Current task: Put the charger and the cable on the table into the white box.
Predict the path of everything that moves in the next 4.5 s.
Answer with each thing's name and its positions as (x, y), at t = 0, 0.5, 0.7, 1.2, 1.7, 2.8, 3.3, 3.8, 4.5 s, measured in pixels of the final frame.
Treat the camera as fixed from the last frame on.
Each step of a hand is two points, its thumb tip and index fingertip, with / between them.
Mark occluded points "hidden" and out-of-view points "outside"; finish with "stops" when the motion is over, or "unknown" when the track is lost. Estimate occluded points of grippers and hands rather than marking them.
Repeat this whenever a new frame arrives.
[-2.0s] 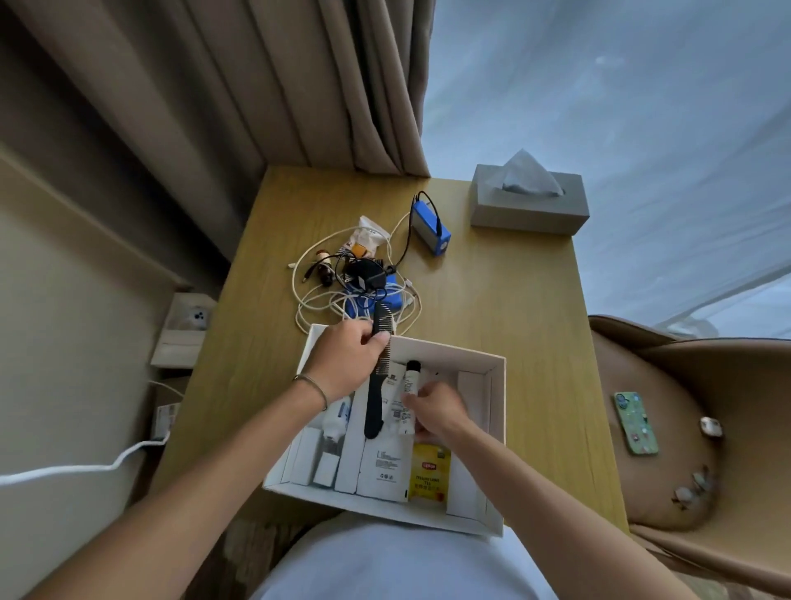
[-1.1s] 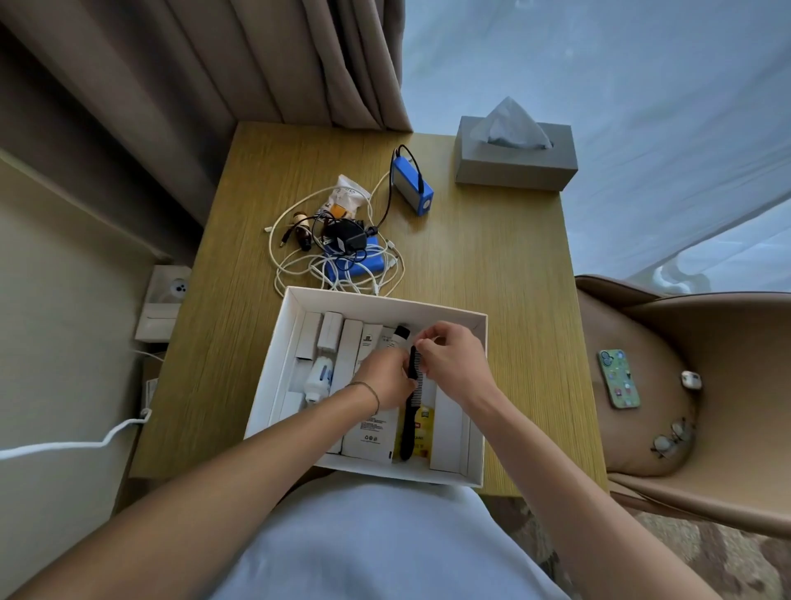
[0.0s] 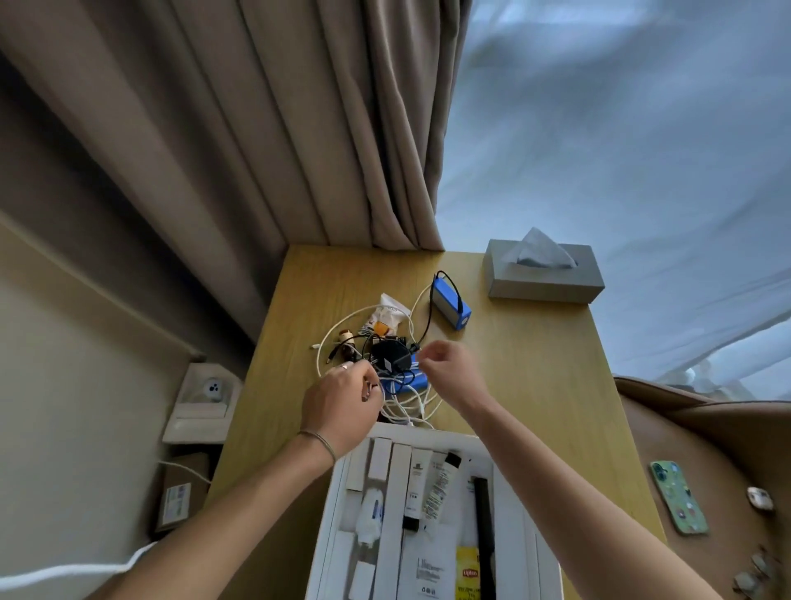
black charger with cord: (389, 354) (383, 347) (388, 341) (375, 322) (345, 334) (426, 395) (447, 406) (465, 467) (448, 478)
left hand: (374, 382)/(376, 386) (356, 371)/(364, 354) (387, 379)/(376, 314) (397, 328)/(398, 320) (364, 340)/(362, 331) (429, 385)/(425, 365) (442, 409)/(444, 399) (467, 485)/(455, 450) (398, 516)/(410, 497)
right hand: (421, 359)/(414, 357) (387, 354)/(397, 347) (386, 347)/(397, 331) (427, 314)/(405, 307) (441, 355)/(440, 380) (449, 393)/(457, 425) (458, 456)/(454, 485) (484, 463)/(458, 486) (456, 468)/(461, 473)

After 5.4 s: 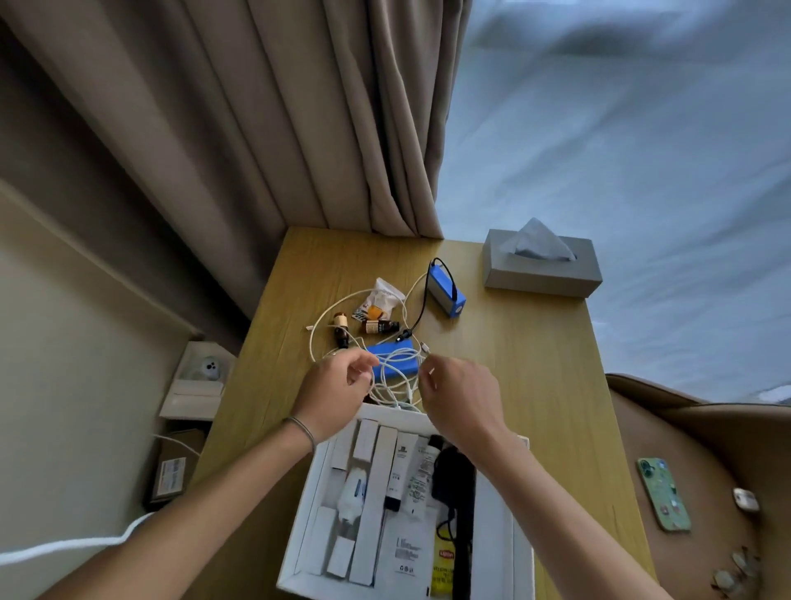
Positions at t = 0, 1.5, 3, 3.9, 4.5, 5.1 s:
small brown bottle: (341, 330) (340, 328) (355, 331) (385, 472) (423, 536) (449, 550)
small brown bottle: (381, 327) (372, 303) (432, 401) (384, 531) (387, 545) (387, 545)
left hand: (365, 371)/(378, 364) (331, 303)/(328, 313) (356, 325)/(349, 324) (391, 464)/(382, 453) (437, 527)/(427, 512) (449, 550)/(444, 552)
right hand: (430, 367)/(427, 383) (369, 299)/(364, 291) (423, 395)/(426, 385) (395, 546)/(395, 560) (460, 503)/(453, 485) (469, 507)/(455, 485)

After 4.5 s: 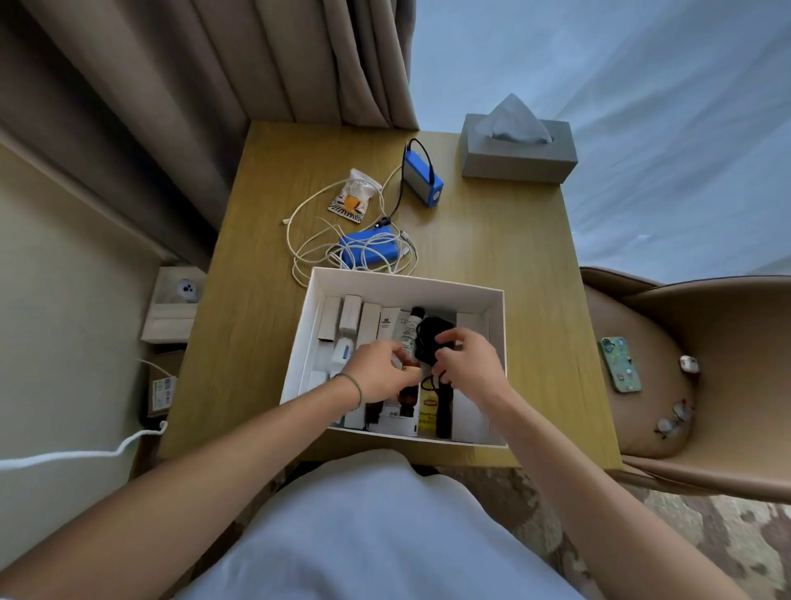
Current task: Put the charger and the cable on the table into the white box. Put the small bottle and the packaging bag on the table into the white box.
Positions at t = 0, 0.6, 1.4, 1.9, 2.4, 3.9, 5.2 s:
small brown bottle: (409, 387) (434, 401) stops
white and orange packaging bag: (355, 195) (355, 195) (355, 195) (355, 195) (359, 192) (368, 250) (403, 364)
thick white USB cable: (351, 254) (351, 254) (351, 254) (351, 254) (351, 254) (386, 207) (330, 141)
left hand: (421, 372)/(412, 364) (433, 396)/(429, 397) (373, 245)/(379, 240) (328, 199)/(332, 194) (359, 190)/(333, 190) (368, 225)/(363, 232) (308, 114)/(359, 118)
right hand: (442, 353)/(435, 341) (450, 349)/(437, 332) (416, 245)/(399, 238) (403, 207)/(386, 202) (409, 220)/(395, 215) (392, 197)/(387, 214) (343, 139)/(353, 141)

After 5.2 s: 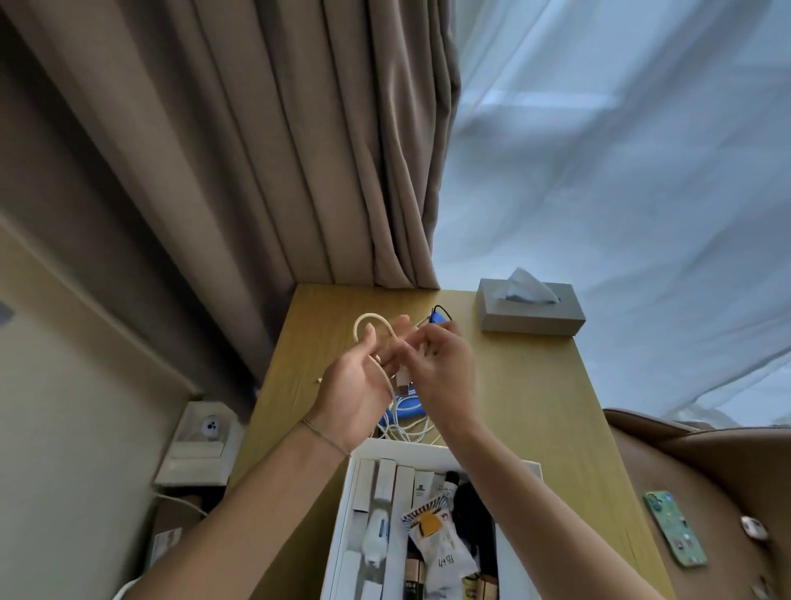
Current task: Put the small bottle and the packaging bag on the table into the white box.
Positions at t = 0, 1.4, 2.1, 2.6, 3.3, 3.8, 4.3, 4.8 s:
thick white USB cable: (383, 346) (289, 314) (339, 353) (301, 333) (397, 427) (462, 530) (468, 569) (469, 575)
left hand: (368, 330)/(408, 330) (283, 280)/(294, 311) (370, 350)/(365, 353) (311, 328)/(316, 326) (408, 443)/(405, 416) (461, 558)/(472, 522) outside/(481, 544) (452, 539)/(458, 520)
right hand: (393, 344)/(403, 348) (360, 364)/(362, 382) (353, 339)/(348, 317) (398, 346)/(389, 371) (447, 496)/(447, 502) (493, 532)/(492, 542) (504, 517)/(485, 531) (505, 515)/(490, 525)

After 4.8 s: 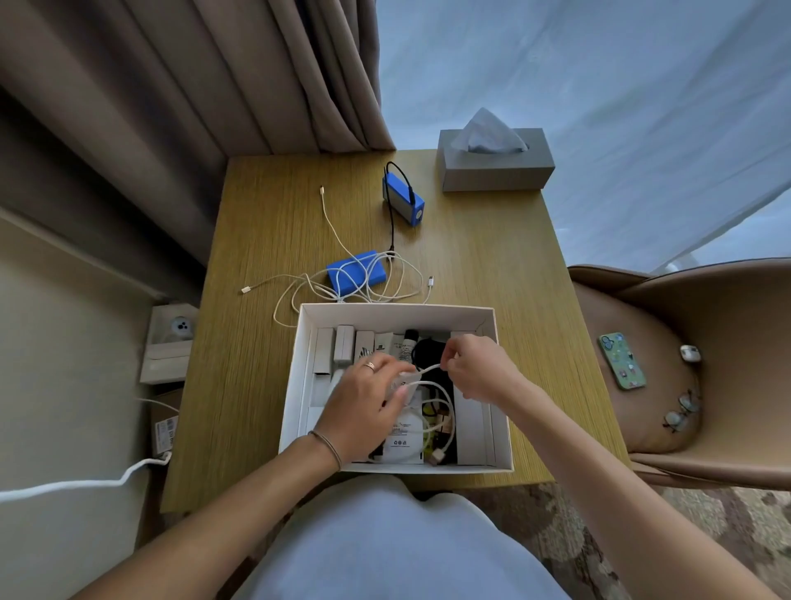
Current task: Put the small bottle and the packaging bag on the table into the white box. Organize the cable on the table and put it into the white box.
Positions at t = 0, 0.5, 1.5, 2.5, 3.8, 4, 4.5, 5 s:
long cream charging cable: (308, 282) (308, 282) (320, 271) (296, 150) (230, 181) (280, 189) (230, 201) (322, 216)
left hand: (405, 381)/(412, 366) (358, 318)/(371, 297) (339, 251)/(348, 248) (257, 100)/(262, 114) (225, 160)/(241, 196) (274, 187)/(312, 197) (221, 161)/(237, 190) (303, 197)/(320, 233)
right hand: (459, 357)/(446, 368) (431, 302)/(415, 304) (388, 254)/(373, 255) (291, 186)/(277, 201) (380, 142)/(380, 164) (338, 177)/(336, 204) (341, 256)/(351, 280) (346, 196)/(349, 223)

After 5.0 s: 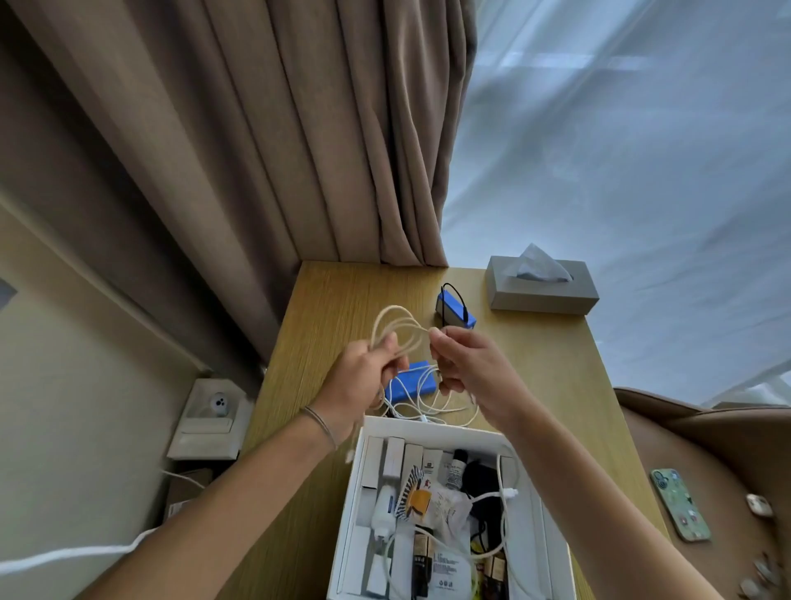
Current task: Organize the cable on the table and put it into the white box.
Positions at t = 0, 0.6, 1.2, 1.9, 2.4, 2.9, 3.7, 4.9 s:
long cream charging cable: (395, 339) (403, 415) (462, 476) (473, 495) (466, 500) stops
thin white charging cable: (428, 400) (428, 400) (428, 400) (428, 400) (428, 400) (428, 400) (442, 379) (415, 363)
left hand: (393, 334)/(406, 368) (419, 409)/(423, 410) (466, 491)/(466, 469) (467, 495)/(454, 445) (416, 410)/(426, 379) (410, 371)/(416, 367) (451, 355)/(441, 375) (441, 353)/(421, 392)
right hand: (430, 335)/(432, 360) (468, 442)/(459, 458) (516, 484)/(505, 495) (512, 465)/(499, 472) (484, 394)/(474, 386) (470, 363)/(459, 359) (495, 361)/(488, 349) (419, 336)/(435, 348)

